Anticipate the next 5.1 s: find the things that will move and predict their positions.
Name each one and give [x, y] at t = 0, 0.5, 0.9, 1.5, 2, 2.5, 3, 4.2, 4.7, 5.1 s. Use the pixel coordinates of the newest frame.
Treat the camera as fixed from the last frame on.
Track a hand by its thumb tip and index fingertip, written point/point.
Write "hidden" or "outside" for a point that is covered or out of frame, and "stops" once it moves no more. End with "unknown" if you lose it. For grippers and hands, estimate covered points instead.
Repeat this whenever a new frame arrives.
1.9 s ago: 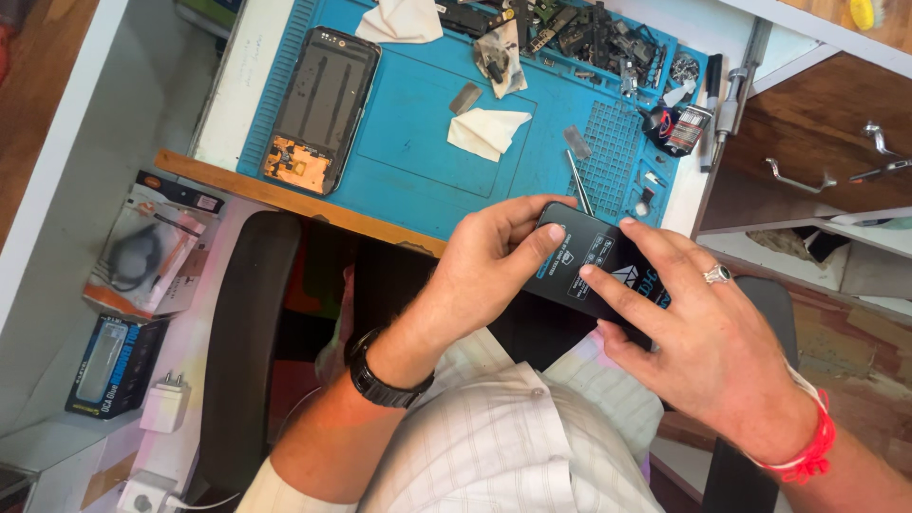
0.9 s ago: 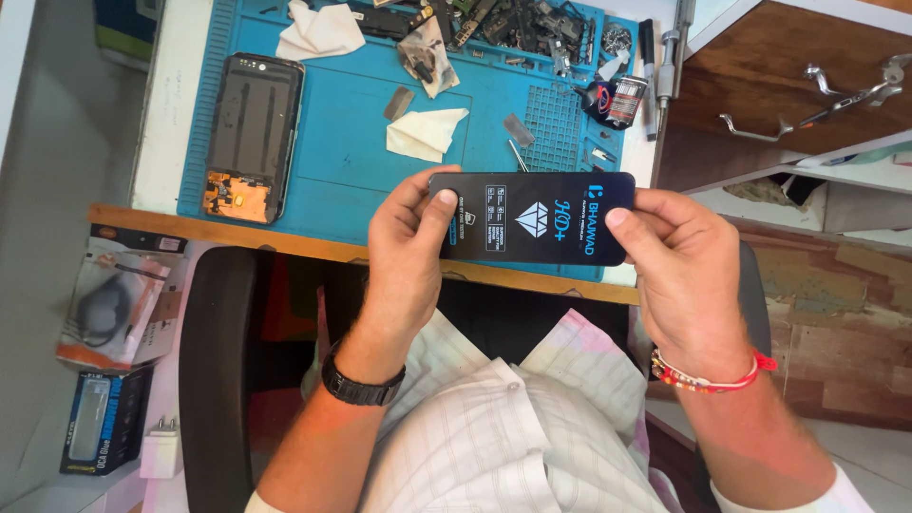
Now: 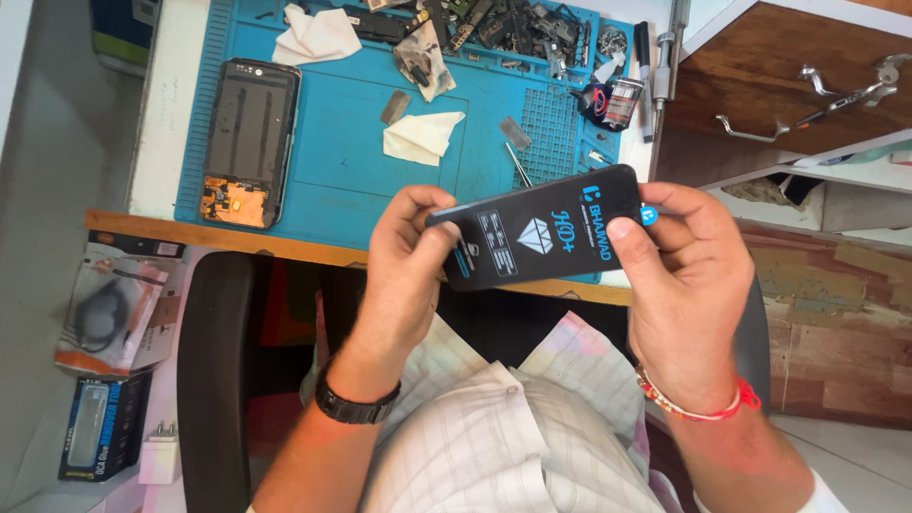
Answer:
smartphone with blue-printed screen film and open back: [536, 228] [540, 276] [546, 288] [554, 297] [565, 300] [572, 307] [572, 309] [556, 282] [564, 291] [569, 294]
left hand: [452, 221]/[451, 202] [551, 258]/[531, 236] [555, 276]/[538, 262] [558, 290]/[544, 270] [551, 305]/[539, 272] [561, 318]/[547, 276] [584, 295]/[569, 278] [553, 227]/[557, 221] [560, 246]/[569, 229] [569, 255]/[572, 246]
right hand: [618, 226]/[641, 188] [605, 251]/[638, 209] [614, 267]/[637, 264] [628, 294]/[639, 287] [641, 307]/[645, 269] [630, 317]/[644, 298] [612, 318]/[641, 288] [594, 262]/[591, 246] [606, 290]/[593, 274] [612, 303]/[607, 284]

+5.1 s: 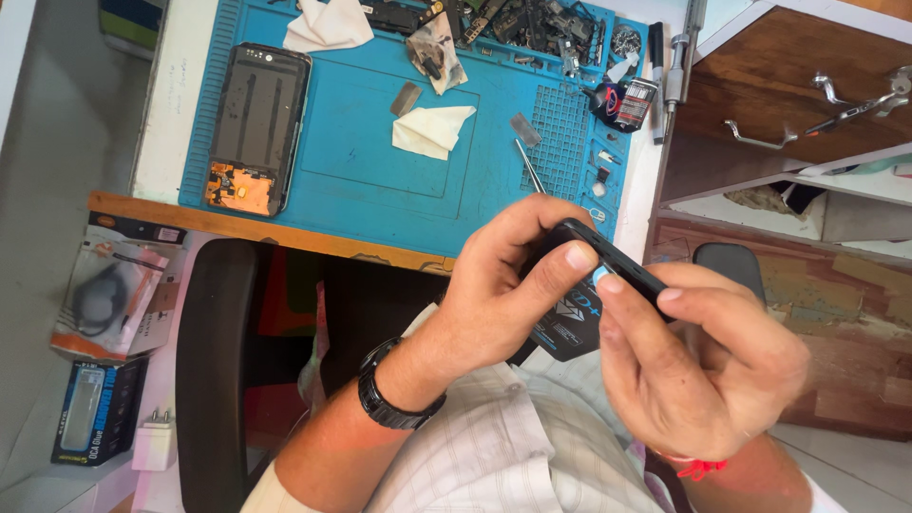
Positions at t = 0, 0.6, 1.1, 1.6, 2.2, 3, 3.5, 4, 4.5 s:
smartphone with blue-printed screen film and open back: [581, 292] [612, 310] [619, 320] [621, 329] [614, 336] [610, 331] [610, 328] [620, 338] [619, 334]
left hand: [584, 254]/[586, 245] [620, 323]/[604, 285] [629, 340]/[607, 294] [620, 344]/[601, 304] [600, 349]/[590, 302] [608, 342]/[595, 289] [604, 328]/[586, 290] [610, 325]/[624, 292] [598, 341]/[621, 340]
right hand: [623, 303]/[621, 283] [654, 313]/[659, 329] [656, 317]/[664, 339] [653, 334]/[662, 360] [645, 352]/[673, 321] [640, 348]/[678, 318] [634, 343]/[682, 313] [635, 325]/[684, 292] [644, 333]/[686, 297]

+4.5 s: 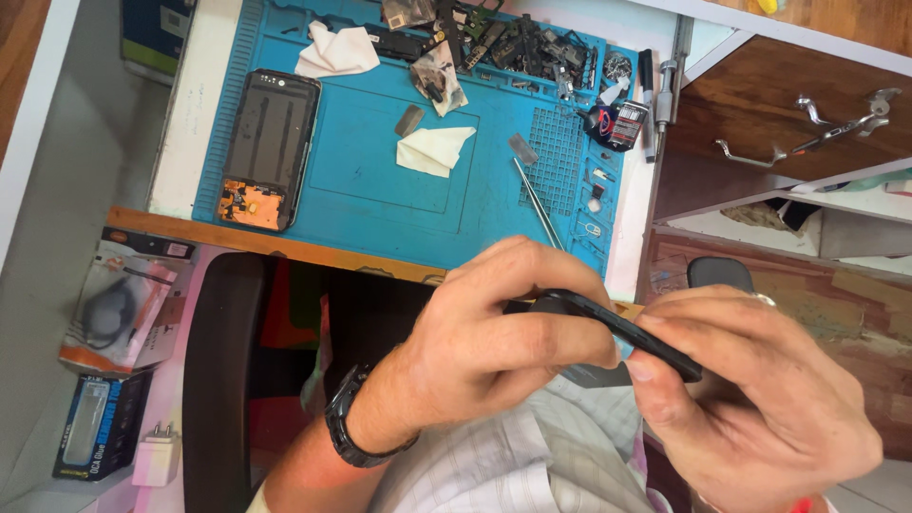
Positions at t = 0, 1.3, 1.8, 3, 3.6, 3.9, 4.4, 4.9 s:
smartphone with blue-printed screen film and open back: [606, 339] [596, 341] [587, 340] [527, 225] [358, 89] [348, 107] [355, 109] [486, 165]
metal tweezers: [537, 204] [537, 204] [537, 204] [537, 204] [537, 204] [540, 137] [554, 131] [563, 127]
left hand: [587, 347]/[606, 344] [572, 336]/[595, 322] [587, 312]/[608, 264] [427, 194]/[430, 174] [246, 107]/[265, 77] [247, 127]/[262, 100] [264, 135]/[266, 107] [404, 160]/[415, 135]
right hand: [629, 339]/[667, 304] [622, 330]/[651, 292] [617, 311]/[638, 279] [605, 269]/[614, 252] [535, 189]/[550, 152] [556, 159]/[564, 151] [475, 121]/[477, 98] [539, 191]/[539, 170]

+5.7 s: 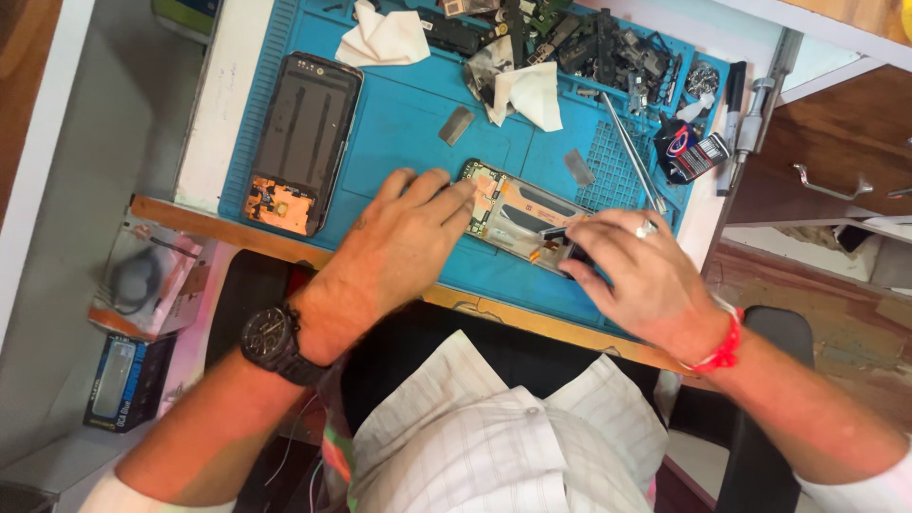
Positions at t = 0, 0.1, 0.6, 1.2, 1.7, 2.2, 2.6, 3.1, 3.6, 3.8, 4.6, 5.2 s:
left hand: [447, 228]/[463, 206] [456, 229]/[471, 199] [470, 243]/[495, 209] [496, 252]/[508, 224] [496, 258]/[514, 223] [500, 248]/[515, 227] [506, 240]/[512, 224] [511, 207]/[512, 197] [486, 213]/[498, 192] [460, 226]/[486, 196] [464, 238]/[481, 224] [480, 229]/[513, 201]
right hand: [564, 268]/[571, 232] [555, 265]/[560, 226] [560, 246]/[546, 230] [561, 253]/[541, 224] [555, 252]/[550, 242] [552, 247]/[542, 236] [552, 245]/[544, 230] [563, 218]/[561, 209] [547, 249]/[543, 224] [527, 242]/[532, 220] [560, 224]/[542, 217] [557, 223]/[545, 202]

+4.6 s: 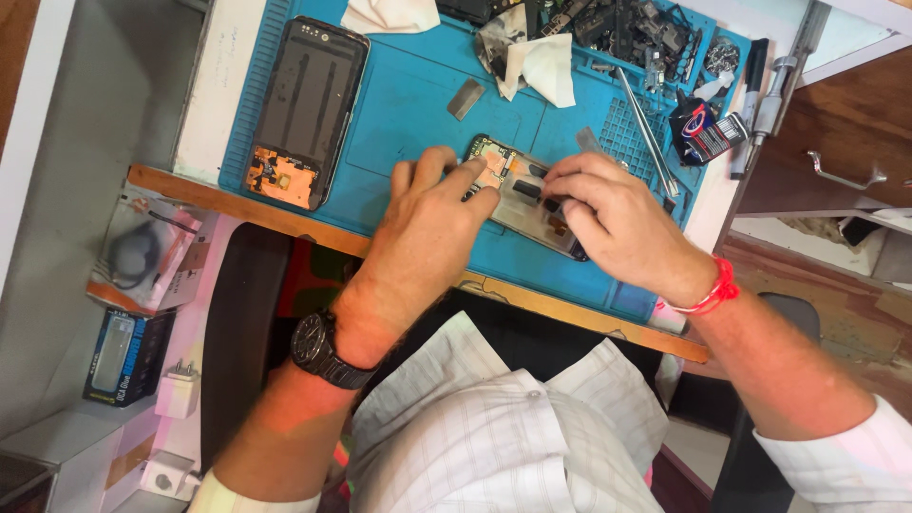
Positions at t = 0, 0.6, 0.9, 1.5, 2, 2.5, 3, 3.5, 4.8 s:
smartphone with blue-printed screen film and open back: [529, 197] [529, 197] [532, 201] [525, 200] [518, 202] [517, 203] [515, 203] stops
left hand: [471, 214]/[489, 200] [487, 206]/[522, 177] [495, 209]/[522, 193] [489, 190]/[514, 193] [474, 178]/[501, 191] [472, 178]/[507, 192] [470, 178]/[509, 197] [470, 180]/[497, 197] [468, 179]/[514, 194]
right hand: [568, 203]/[550, 195] [565, 202]/[553, 180] [559, 200]/[554, 185] [533, 231]/[516, 211] [529, 233]/[496, 204] [526, 237]/[501, 207] [519, 241]/[510, 222] [521, 227]/[505, 210] [521, 226]/[502, 213]

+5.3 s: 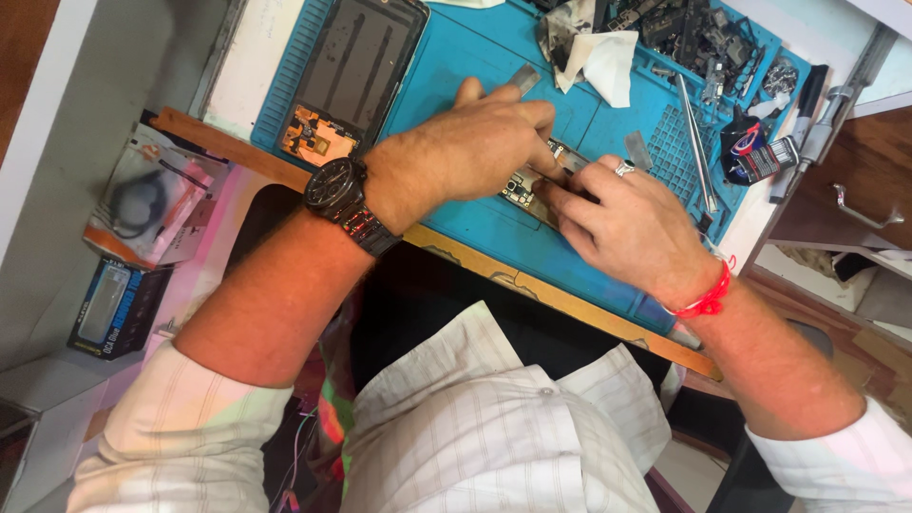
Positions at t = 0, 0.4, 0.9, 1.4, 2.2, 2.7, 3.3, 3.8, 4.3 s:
smartphone with blue-printed screen film and open back: [553, 194] [555, 195] [573, 198] [580, 199] [571, 200] [564, 202] [564, 204] [564, 204] [577, 199]
left hand: [513, 158]/[560, 181] [509, 163]/[542, 182] [541, 185]/[564, 187] [535, 189]/[564, 183] [528, 195]/[560, 189] [527, 189]/[560, 188] [526, 196]/[553, 193] [528, 194]/[557, 188] [525, 189]/[557, 184]
right hand: [561, 216]/[540, 193] [549, 225]/[552, 214] [597, 217]/[578, 194] [630, 235]/[614, 213] [618, 232]/[585, 215] [605, 234]/[568, 210] [592, 228]/[551, 203] [585, 222]/[545, 198] [593, 209]/[609, 170]

